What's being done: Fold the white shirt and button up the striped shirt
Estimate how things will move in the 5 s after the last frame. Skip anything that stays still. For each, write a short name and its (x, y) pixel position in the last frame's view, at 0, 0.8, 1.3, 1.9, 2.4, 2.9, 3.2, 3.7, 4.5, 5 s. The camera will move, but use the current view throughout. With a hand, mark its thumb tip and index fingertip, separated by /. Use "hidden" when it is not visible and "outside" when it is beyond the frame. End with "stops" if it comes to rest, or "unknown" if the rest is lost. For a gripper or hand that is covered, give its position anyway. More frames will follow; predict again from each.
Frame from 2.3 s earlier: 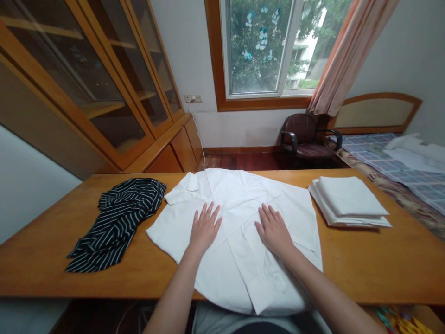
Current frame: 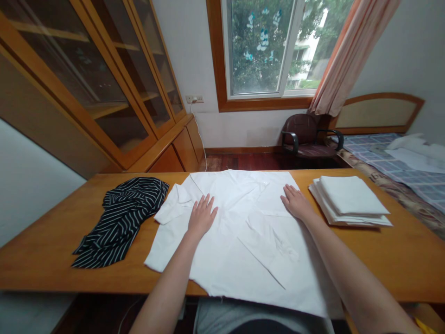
right hand: (283, 197)/(284, 188) (261, 207)/(264, 196) (275, 202)/(276, 193) (270, 210)/(274, 198) (282, 209)/(285, 199) (240, 205)/(243, 193) (238, 209)/(240, 197) (285, 210)/(286, 200) stops

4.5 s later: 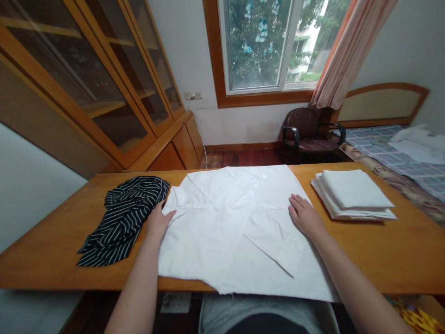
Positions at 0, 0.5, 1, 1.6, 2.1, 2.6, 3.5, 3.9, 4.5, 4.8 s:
left hand: (174, 210)/(164, 201) (171, 208)/(167, 197) (201, 201)/(196, 192) (198, 202)/(194, 193) (194, 203)/(191, 193) (198, 190)/(194, 183) (169, 212)/(160, 204) (170, 208)/(169, 205) (214, 223)/(217, 213) (193, 244)/(193, 236)
right hand: (290, 207)/(288, 198) (289, 207)/(285, 198) (245, 211)/(244, 199) (281, 208)/(284, 196) stops

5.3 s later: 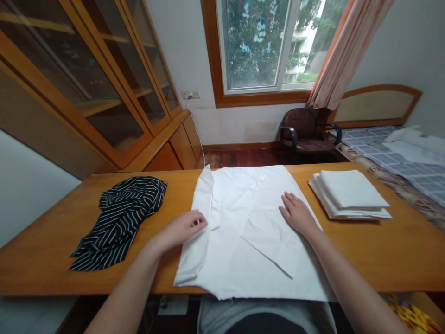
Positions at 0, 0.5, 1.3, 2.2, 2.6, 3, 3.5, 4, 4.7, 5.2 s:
left hand: (206, 235)/(203, 238) (219, 187)/(215, 178) (225, 184)/(222, 176) (223, 207)/(225, 196) unknown
right hand: (281, 207)/(282, 197) (281, 207)/(282, 196) (281, 207)/(282, 196) (280, 207)/(280, 197) (280, 207)/(279, 196) (273, 200)/(271, 191) (257, 209)/(258, 196) (284, 202)/(284, 192) (259, 215)/(259, 201) (277, 213)/(275, 203)

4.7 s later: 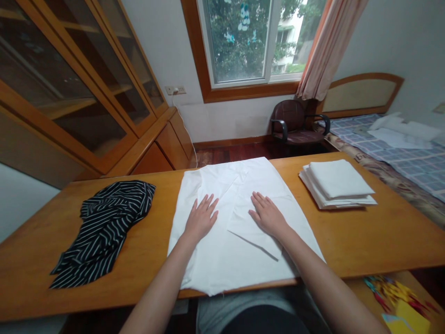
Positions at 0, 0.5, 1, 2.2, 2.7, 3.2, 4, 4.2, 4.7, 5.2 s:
left hand: (216, 212)/(219, 199) (215, 209)/(217, 197) (204, 214)/(204, 213) (205, 191)/(205, 180) (202, 186)/(205, 179) unknown
right hand: (251, 211)/(251, 197) (268, 208)/(267, 198) (269, 208)/(267, 198) (215, 249)/(207, 241) (196, 266)/(200, 265) (195, 279)/(201, 274) (194, 288)/(189, 284) (195, 289)/(189, 285) (229, 201)/(226, 190) (261, 192)/(264, 181)

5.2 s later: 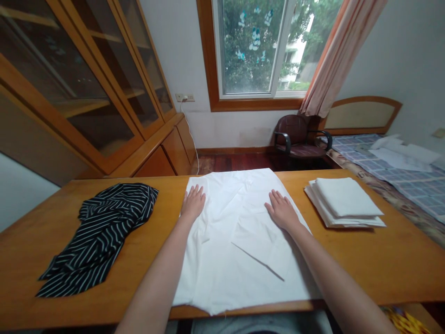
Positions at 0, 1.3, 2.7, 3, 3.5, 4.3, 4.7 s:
left hand: (204, 195)/(202, 188) (204, 195)/(203, 188) (212, 217)/(210, 205) (217, 230)/(214, 213) (213, 207)/(211, 196) (209, 182)/(205, 176) (192, 196)/(186, 185)

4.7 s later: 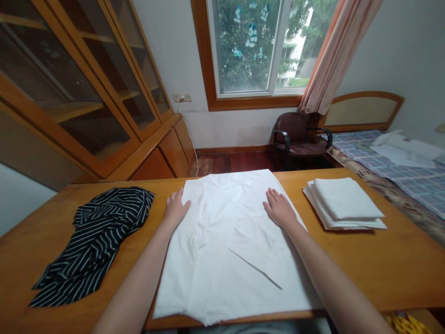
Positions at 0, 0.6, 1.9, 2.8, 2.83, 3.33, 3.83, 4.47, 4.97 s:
white shirt: (238, 239) (229, 240) (239, 237) (232, 242) (232, 242) (226, 244) (232, 245) (252, 233) (251, 238)
left hand: (188, 200)/(182, 189) (172, 223)/(166, 206) (219, 213)/(219, 202) (223, 203)/(222, 193) (221, 203)/(220, 194) (192, 224)/(181, 207) (210, 205)/(208, 187) (226, 206)/(227, 198) (229, 202)/(217, 195)
right hand: (265, 203)/(267, 192) (264, 209)/(262, 199) (260, 218)/(256, 207) (251, 221)/(246, 210) (251, 222)/(246, 210) (246, 222)/(240, 212) (249, 218)/(242, 216) (256, 210)/(260, 196) (258, 216)/(255, 201)

